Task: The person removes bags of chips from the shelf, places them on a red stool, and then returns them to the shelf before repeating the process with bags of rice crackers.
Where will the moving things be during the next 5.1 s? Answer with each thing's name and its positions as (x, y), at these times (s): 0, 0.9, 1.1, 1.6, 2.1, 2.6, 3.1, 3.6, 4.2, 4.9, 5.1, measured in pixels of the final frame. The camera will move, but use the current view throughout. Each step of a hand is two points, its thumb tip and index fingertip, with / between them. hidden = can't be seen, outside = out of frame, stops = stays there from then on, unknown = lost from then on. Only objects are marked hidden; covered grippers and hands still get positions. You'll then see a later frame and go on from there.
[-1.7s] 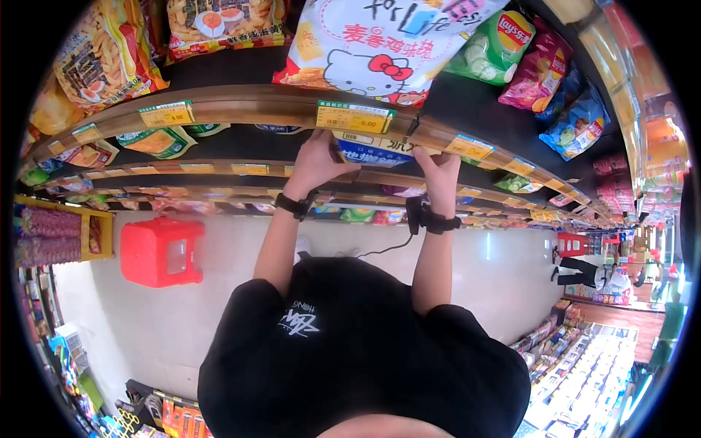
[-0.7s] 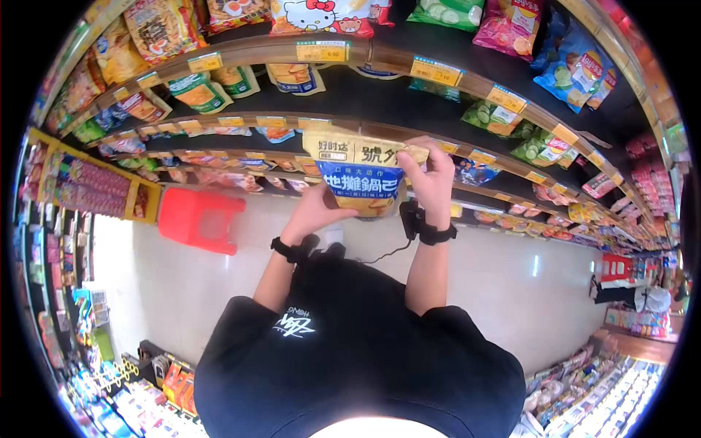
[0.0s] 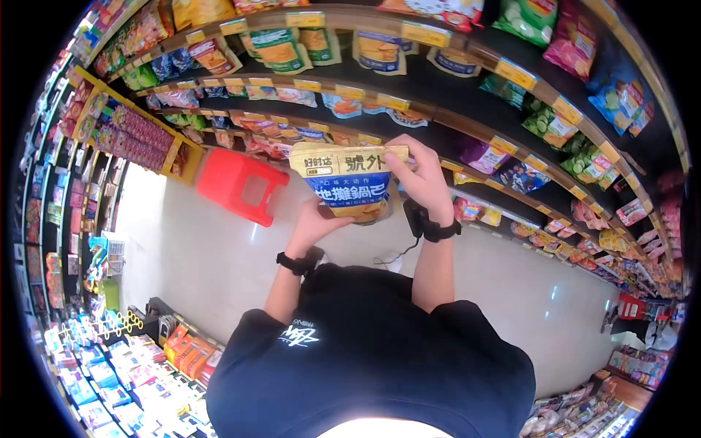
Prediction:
tan and blue rice cracker bag: (348, 184) (192, 208) (189, 197) (177, 161) (169, 169) (190, 174) stops
left hand: (350, 215)/(339, 192) (217, 227)/(212, 217) (210, 216)/(206, 209) (190, 179)/(185, 178) (181, 179)/(177, 178) (197, 183)/(195, 182) (192, 190)/(185, 182) (168, 195)/(166, 191) (192, 206)/(195, 199) (250, 215)/(259, 209) (267, 211)/(275, 207)
right hand: (386, 154)/(389, 151) (183, 181)/(187, 173) (182, 169)/(185, 161) (178, 133)/(180, 128) (168, 149)/(169, 145) (188, 160)/(190, 157) (187, 159)/(190, 148) (176, 150)/(180, 141) (219, 167)/(228, 158) (306, 252)/(320, 248) (322, 245)/(337, 240)

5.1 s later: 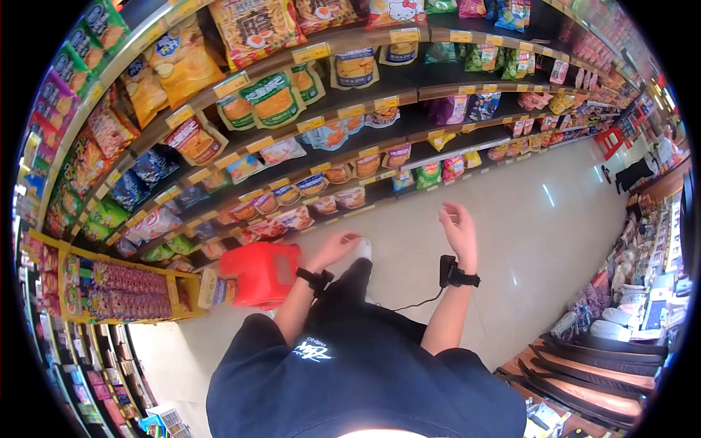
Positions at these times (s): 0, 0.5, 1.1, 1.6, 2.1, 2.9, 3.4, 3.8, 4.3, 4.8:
tan and blue rice cracker bag: (355, 68) (355, 68) (355, 68) (370, 70) (368, 71) (343, 115) (295, 223) (291, 285) (280, 286) (218, 217)
left hand: (357, 239)/(358, 234) (344, 130)/(345, 129) (337, 65)/(334, 65) (334, 65)/(339, 70) (352, 81)/(349, 75) (313, 139)/(315, 139) (275, 266)/(275, 260) (284, 325)/(282, 320) (283, 322)/(279, 317) (260, 252)/(258, 252)
right hand: (442, 209)/(445, 202) (425, 116)/(427, 112) (390, 50)/(392, 42) (388, 52)/(386, 46) (400, 58)/(394, 53) (362, 85)/(344, 70) (297, 175)/(267, 154) (283, 250)/(254, 244) (270, 254)/(257, 248) (211, 185)/(207, 181)

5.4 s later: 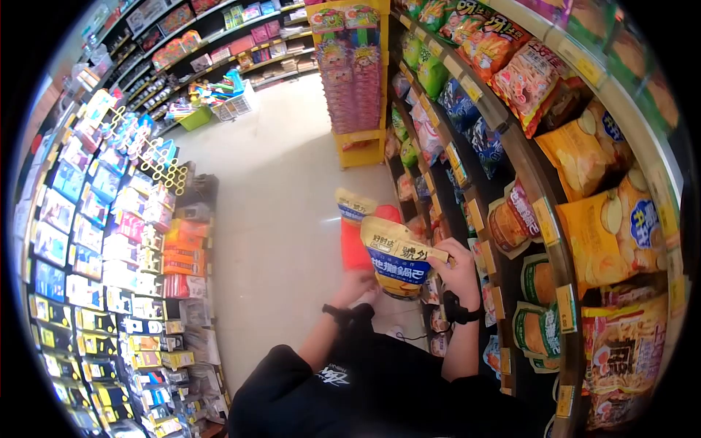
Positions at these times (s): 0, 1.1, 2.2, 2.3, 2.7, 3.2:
tan and blue rice cracker bag: (399, 260) (361, 236) stops
left hand: (374, 280)/(376, 276) (352, 248)/(354, 243) (346, 251)/(348, 255) (348, 253)/(350, 257) (357, 269)/(356, 272) (394, 294)/(393, 298)
right hand: (432, 257)/(438, 250) (377, 228)/(377, 222) (389, 231)/(393, 226) (392, 237)/(397, 233) (416, 259)/(420, 258) (459, 368)/(460, 369)

